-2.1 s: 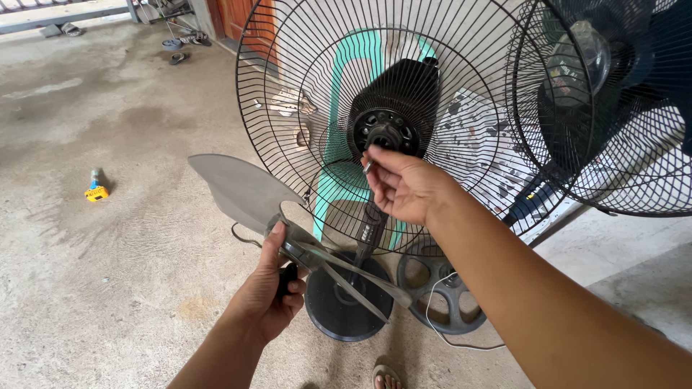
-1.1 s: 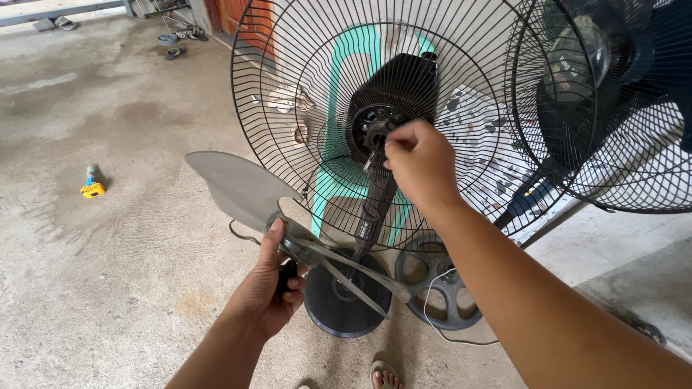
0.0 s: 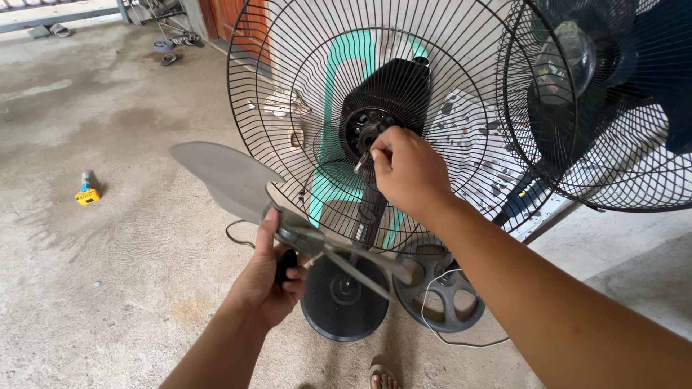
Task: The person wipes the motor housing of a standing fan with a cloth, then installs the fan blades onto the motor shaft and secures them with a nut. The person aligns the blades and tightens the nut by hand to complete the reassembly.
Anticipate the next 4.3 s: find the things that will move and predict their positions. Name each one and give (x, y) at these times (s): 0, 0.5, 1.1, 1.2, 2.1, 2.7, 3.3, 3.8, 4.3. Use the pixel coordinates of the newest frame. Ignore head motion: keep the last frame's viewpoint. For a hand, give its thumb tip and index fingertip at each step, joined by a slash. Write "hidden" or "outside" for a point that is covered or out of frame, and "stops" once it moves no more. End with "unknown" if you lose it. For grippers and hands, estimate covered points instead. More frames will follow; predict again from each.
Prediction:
grey plastic five-blade fan propeller: (294, 232) (284, 206) (282, 206) (281, 206) (283, 208) (286, 208) (287, 209) stops
black plastic blade nut: (285, 266) (273, 239) (273, 242) (272, 242) (272, 243) (276, 242) stops
left hand: (270, 211)/(309, 244) (246, 181)/(301, 210) (246, 182)/(299, 212) (245, 182)/(299, 213) (244, 185)/(300, 218) (248, 183)/(305, 214) (249, 185)/(306, 216) (254, 183)/(310, 212) (254, 187)/(311, 213)
right hand: (376, 155)/(379, 151) (386, 232)/(394, 231) (374, 151)/(368, 136) (375, 148)/(370, 134) (360, 148)/(365, 143) (384, 137)/(393, 138) (367, 143)/(384, 142) (403, 145)/(401, 154) (377, 135)/(371, 149)

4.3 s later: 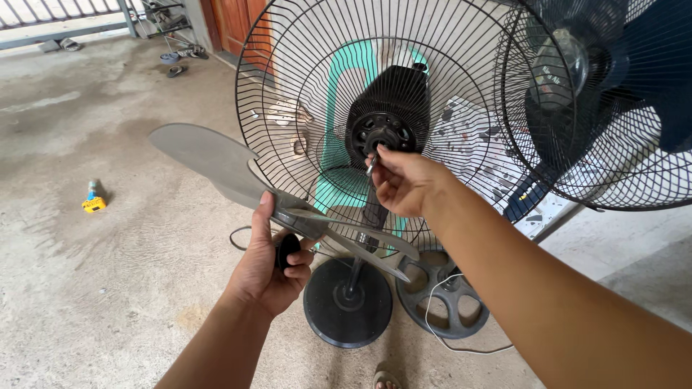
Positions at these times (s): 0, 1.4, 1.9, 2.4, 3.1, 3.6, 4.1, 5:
grey plastic five-blade fan propeller: (297, 217) (316, 208) (351, 200) (374, 203) (379, 194) (378, 199) (379, 190) (378, 179)
black plastic blade nut: (288, 251) (305, 250) (347, 243) (376, 251) (382, 234) (379, 236) (376, 227) hidden
left hand: (262, 194)/(316, 219) (291, 193)/(321, 220) (329, 184)/(357, 211) (349, 184)/(386, 203) (363, 177)/(379, 202) (348, 178)/(384, 215) (358, 160)/(380, 206) (399, 162)/(350, 191)
right hand: (379, 143)/(373, 157) (393, 168)/(395, 175) (399, 164)/(387, 168) (558, 31)/(505, 35) (389, 93)/(388, 75) (391, 95)/(394, 80) (394, 94)/(398, 82) unknown

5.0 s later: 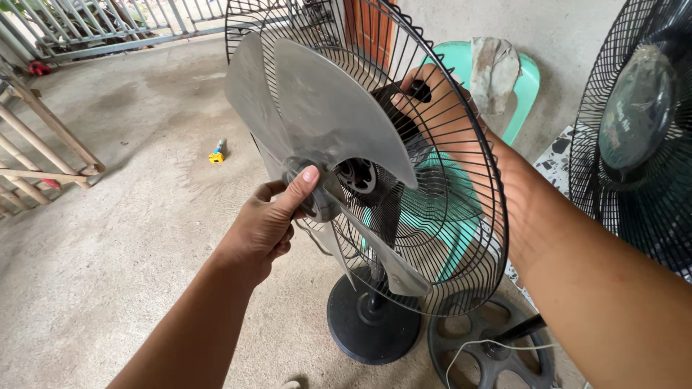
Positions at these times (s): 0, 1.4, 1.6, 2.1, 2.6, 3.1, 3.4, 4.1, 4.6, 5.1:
left hand: (308, 175)/(298, 194) (301, 169)/(300, 200) (299, 166)/(303, 205) (301, 161)/(309, 207) (315, 169)/(300, 191) (320, 183)/(290, 173) (315, 183)/(288, 180) (312, 190)/(287, 166) (305, 174)/(307, 187) (321, 184)/(291, 179)

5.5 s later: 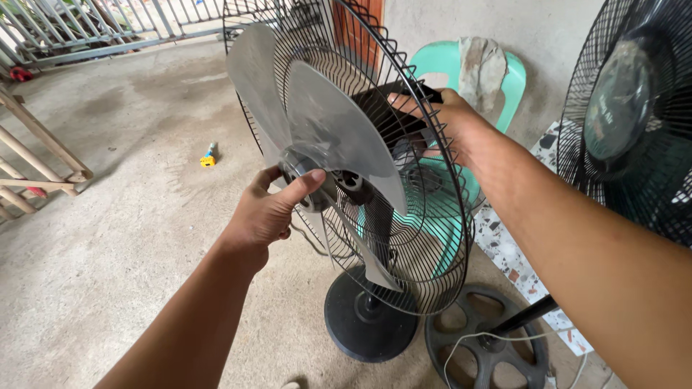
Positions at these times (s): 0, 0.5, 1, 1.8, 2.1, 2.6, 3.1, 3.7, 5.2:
left hand: (317, 178)/(286, 175) (315, 168)/(297, 182) (318, 171)/(305, 176) (322, 185)/(282, 169) (316, 169)/(282, 175) (296, 148)/(294, 185) (297, 173)/(287, 180) (307, 186)/(281, 168) (280, 173)/(279, 182)
right hand: (395, 99)/(415, 102) (397, 95)/(406, 108) (397, 97)/(418, 99) (391, 95)/(387, 103) (390, 96)/(385, 108) (392, 99)/(394, 114) (391, 101)/(424, 105) (395, 99)/(405, 108) (398, 97)/(412, 104)

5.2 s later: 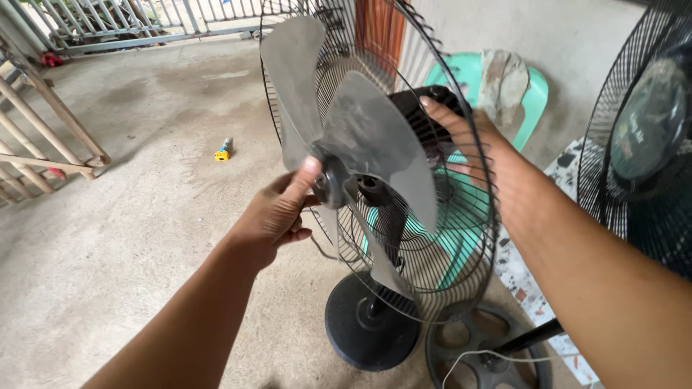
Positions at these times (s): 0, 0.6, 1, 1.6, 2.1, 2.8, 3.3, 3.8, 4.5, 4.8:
grey plastic five-blade fan propeller: (329, 176) (340, 171) (340, 171) (343, 171) (338, 174) (336, 174) stops
black plastic blade nut: hidden (252, 198) (280, 185) (308, 185) (315, 184) stops
left hand: (307, 171)/(302, 179) (249, 170)/(269, 188) (273, 168)/(285, 175) (297, 176)/(307, 182) (309, 180)/(317, 185) (309, 181)/(315, 188) (312, 182)/(307, 176) (306, 174)/(305, 182) (307, 168)/(318, 201) (320, 188)/(298, 186)
right hand: (428, 103)/(440, 111) (522, 291)/(521, 295) (332, 247)/(348, 259) (351, 182)/(361, 199) (351, 177)/(348, 191) (347, 175)/(351, 191) (341, 176)/(342, 185) (342, 173)/(347, 186) (350, 173)/(347, 191) (345, 170)/(335, 180)

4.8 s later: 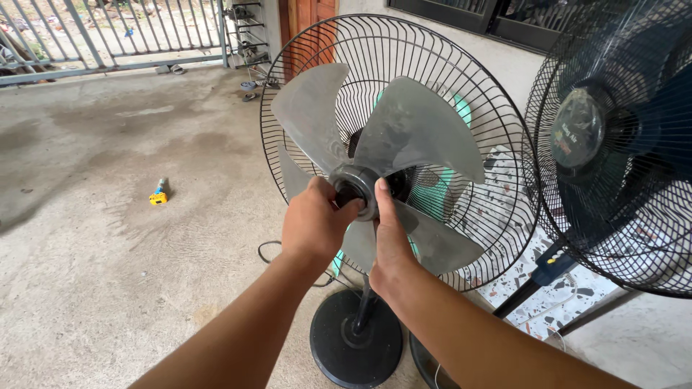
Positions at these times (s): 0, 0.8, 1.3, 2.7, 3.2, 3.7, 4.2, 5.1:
left hand: (360, 201)/(330, 204) (362, 196)/(339, 207) (362, 195)/(337, 207) (364, 199)/(343, 209) (353, 182)/(365, 213) (338, 185)/(349, 202) (357, 199)/(339, 191) (335, 189)/(350, 205)
right hand: (382, 182)/(357, 194) (389, 183)/(371, 195) (388, 183)/(377, 198) (391, 179)/(374, 197) (389, 177)/(383, 198) (386, 177)/(368, 194) (387, 174)/(363, 194) (393, 183)/(391, 203)

